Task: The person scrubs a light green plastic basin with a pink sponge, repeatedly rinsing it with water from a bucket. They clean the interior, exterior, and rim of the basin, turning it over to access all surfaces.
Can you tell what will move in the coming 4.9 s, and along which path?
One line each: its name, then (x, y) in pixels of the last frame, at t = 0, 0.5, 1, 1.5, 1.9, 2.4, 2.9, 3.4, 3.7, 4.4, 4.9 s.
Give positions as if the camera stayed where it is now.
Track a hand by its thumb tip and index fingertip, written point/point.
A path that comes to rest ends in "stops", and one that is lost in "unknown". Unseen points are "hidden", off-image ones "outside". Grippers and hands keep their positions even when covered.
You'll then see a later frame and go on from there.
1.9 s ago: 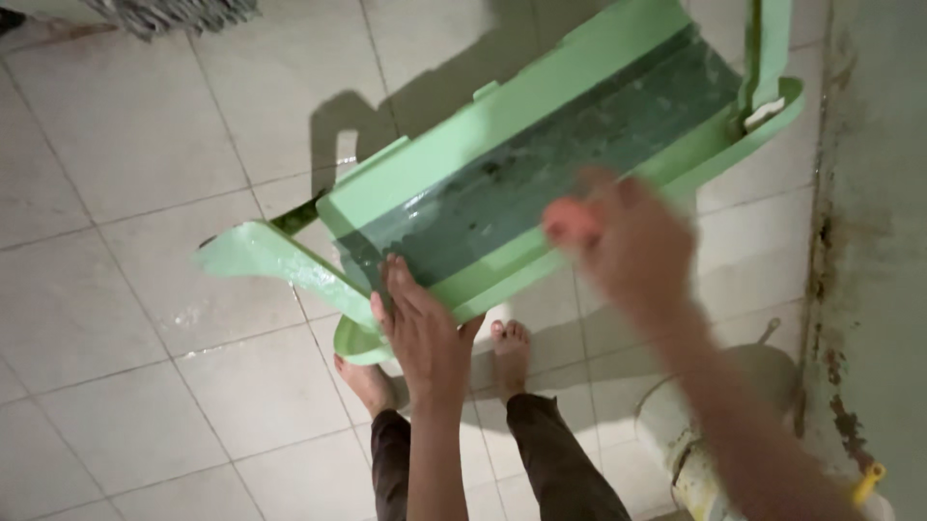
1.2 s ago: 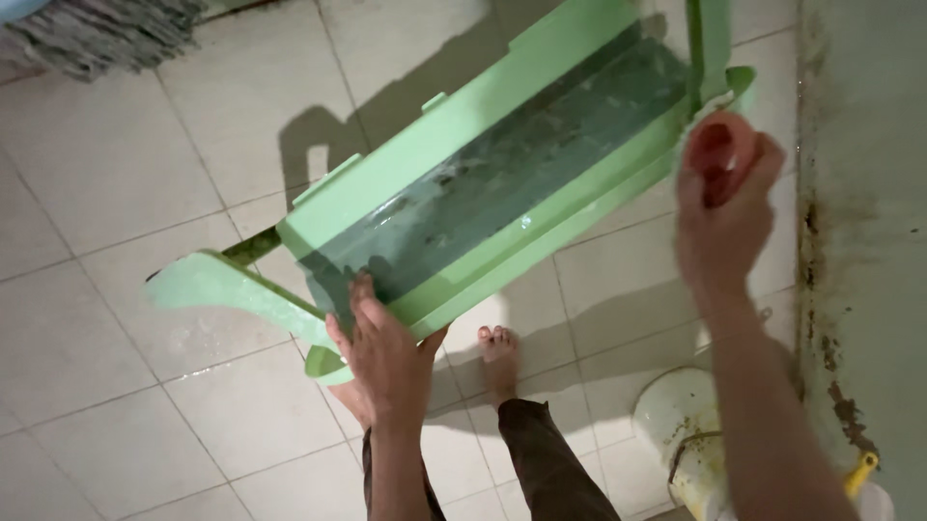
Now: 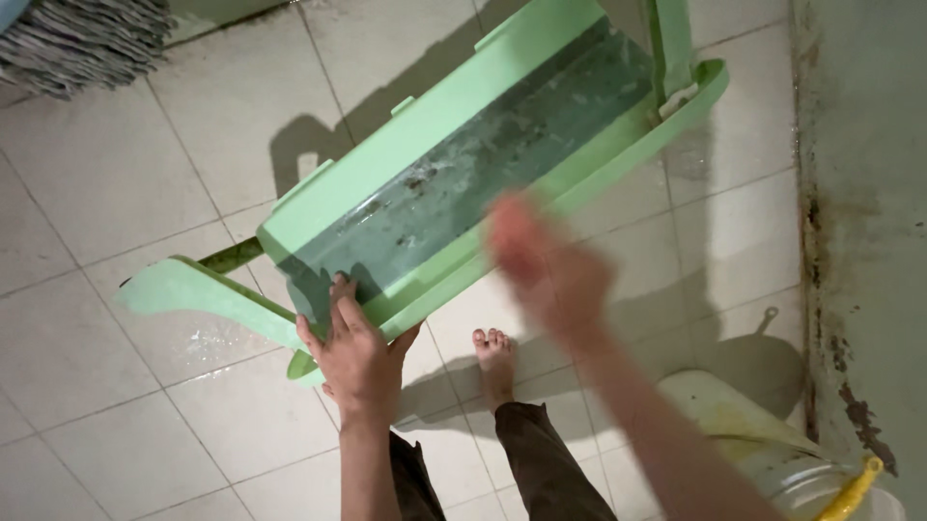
light green folding plastic basin: (463, 177) (454, 179) (426, 202) (396, 233) (396, 228) (430, 206) (462, 188) (472, 180) (410, 216) (324, 269) (361, 225)
pink scrub brush: (516, 239) (716, 117) (452, 295) (277, 417) (387, 366) (403, 331) (766, 75) (671, 149) (664, 112) (635, 202) outside
left hand: (419, 320)/(350, 285) (419, 318)/(350, 282) (288, 367)/(272, 338) (210, 364)/(289, 339) (277, 358)/(265, 337) (365, 333)/(360, 300) (379, 316)/(369, 291) (568, 209)/(565, 171) (500, 265)/(480, 210) (276, 477)/(242, 451) (259, 465)/(237, 433)
right hand: (496, 243)/(515, 195) (676, 130)/(734, 87) (426, 293)/(464, 263) (279, 420)/(270, 402) (376, 369)/(381, 345) (391, 347)/(398, 306) (747, 46)/(766, 32) (626, 153)/(687, 97) (626, 119)/(675, 77) (627, 254)/(560, 189) outside/(283, 511)

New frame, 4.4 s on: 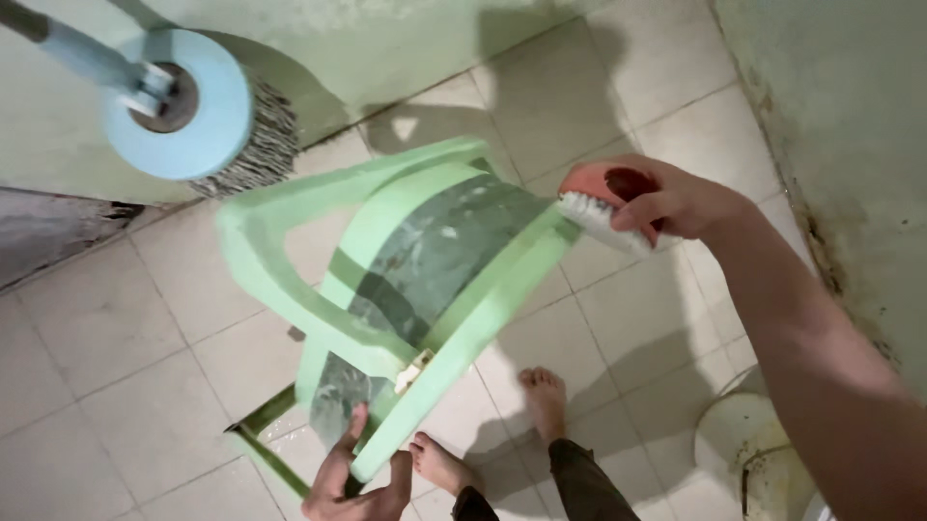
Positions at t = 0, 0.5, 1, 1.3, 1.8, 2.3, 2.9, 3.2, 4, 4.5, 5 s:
light green folding plastic basin: (413, 289) (436, 256) (421, 281) (413, 272) (424, 279) (443, 283) (443, 277) (456, 279) (451, 281) (420, 312) (419, 323)
pink scrub brush: (611, 203) (465, 359) (403, 341) (343, 446) (390, 387) (491, 271) (556, 162) (425, 348) (608, 149) (477, 257) (528, 327)
left hand: (391, 445)/(366, 424) (374, 445)/(356, 421) (371, 434)/(354, 392) (364, 425)/(356, 392) (372, 424)/(355, 375) (380, 430)/(364, 395) (379, 431)/(363, 404) (378, 431)/(361, 405) (376, 435)/(352, 390) (352, 461)/(324, 424) (343, 468)/(331, 462)
right hand: (611, 231)/(567, 205) (464, 428)/(444, 358) (370, 383)/(401, 295) (336, 457)/(330, 417) (369, 395)/(365, 372) (456, 283)/(473, 247) (507, 169)/(537, 140) (414, 351)/(398, 332) (576, 135)/(597, 123) (454, 255)/(458, 257) (518, 342)/(524, 331)

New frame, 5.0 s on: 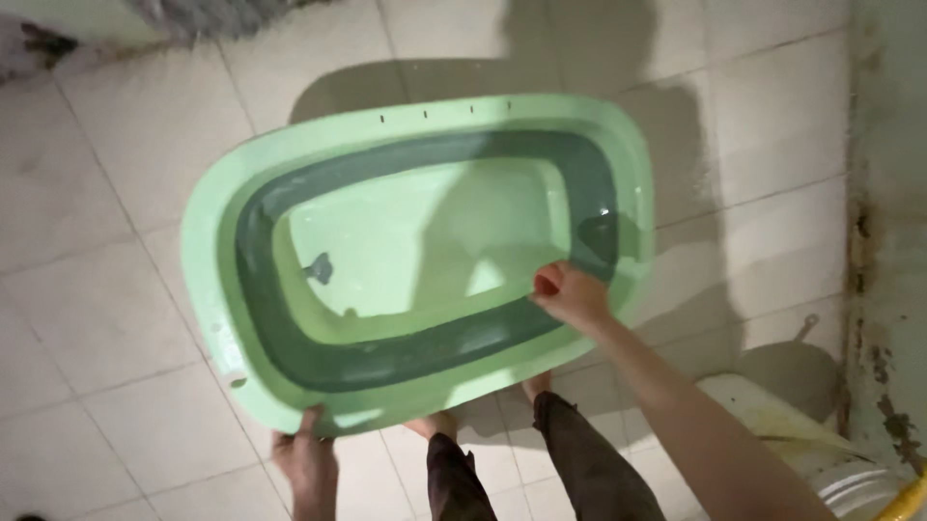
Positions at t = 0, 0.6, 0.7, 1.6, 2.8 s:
light green folding plastic basin: (420, 258) (476, 248) (482, 248) (526, 238) (517, 245)
pink scrub brush: (547, 284) (403, 357) (415, 358) (510, 342) (556, 317)
left hand: (314, 409)/(300, 399) (366, 388)/(349, 377) (370, 386)/(352, 379) (399, 367)/(374, 385) (391, 371)/(370, 381)
right hand: (533, 299)/(540, 287) (402, 371)/(403, 356) (409, 375)/(409, 351) (496, 359)/(497, 344) (544, 323)/(552, 307)

